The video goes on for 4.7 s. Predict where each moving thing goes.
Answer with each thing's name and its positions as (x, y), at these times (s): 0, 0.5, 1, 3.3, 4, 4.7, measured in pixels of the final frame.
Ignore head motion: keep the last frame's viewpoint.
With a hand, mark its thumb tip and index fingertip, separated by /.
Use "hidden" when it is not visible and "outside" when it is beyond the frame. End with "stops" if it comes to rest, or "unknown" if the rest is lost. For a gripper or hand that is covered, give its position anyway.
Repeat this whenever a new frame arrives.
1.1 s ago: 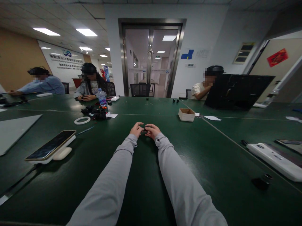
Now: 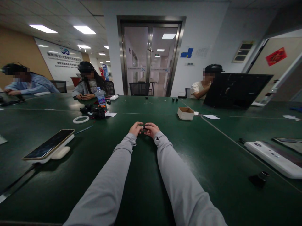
small black cylindrical part with silver end: (144, 127) (144, 127) (143, 127) hidden (49, 168) (49, 168)
small black cylindrical part with silver end: (263, 176) (263, 176) (263, 176) (172, 136) (147, 127) (145, 127)
right hand: (145, 127)/(146, 125) (145, 127)/(146, 125) (144, 128)/(146, 125) (169, 140)/(168, 136) (145, 131)/(145, 128) (147, 127)/(148, 123)

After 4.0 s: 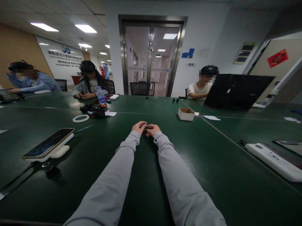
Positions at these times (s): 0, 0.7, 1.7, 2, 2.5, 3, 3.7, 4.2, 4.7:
left hand: (146, 126)/(147, 124) (143, 124)/(142, 126) (142, 123)/(141, 130) (141, 123)/(140, 131) (141, 123)/(140, 131) (141, 123)/(140, 131) (144, 125)/(142, 126) (145, 125)/(142, 128) (143, 123)/(142, 131)
right hand: (145, 131)/(145, 128) (147, 127)/(148, 123) stops

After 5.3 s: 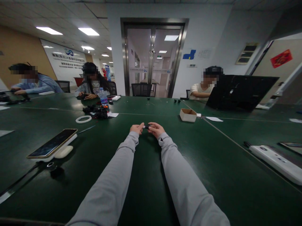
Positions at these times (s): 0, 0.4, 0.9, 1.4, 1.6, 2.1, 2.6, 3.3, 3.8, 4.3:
left hand: (144, 123)/(142, 131) (145, 123)/(142, 131) (145, 124)/(144, 124) (145, 124)/(144, 124) (145, 124)/(144, 124) (145, 126)/(144, 123) (144, 127)/(144, 123) (144, 126)/(147, 125) stops

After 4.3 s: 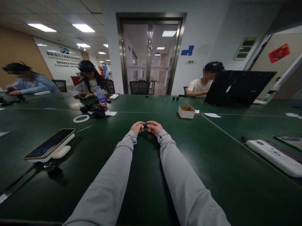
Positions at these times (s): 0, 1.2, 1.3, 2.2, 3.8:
small black cylindrical part with silver end: (145, 126) (145, 125) (145, 125) (145, 125) (254, 170)
left hand: (142, 125)/(145, 124) (142, 125)/(145, 124) (142, 125)/(145, 124) (143, 125)/(145, 124) (59, 163)/(63, 159)
right hand: (147, 126)/(147, 123) (147, 126)/(147, 123) (147, 126)/(147, 123) (146, 126)/(148, 123) (246, 170)/(245, 169)

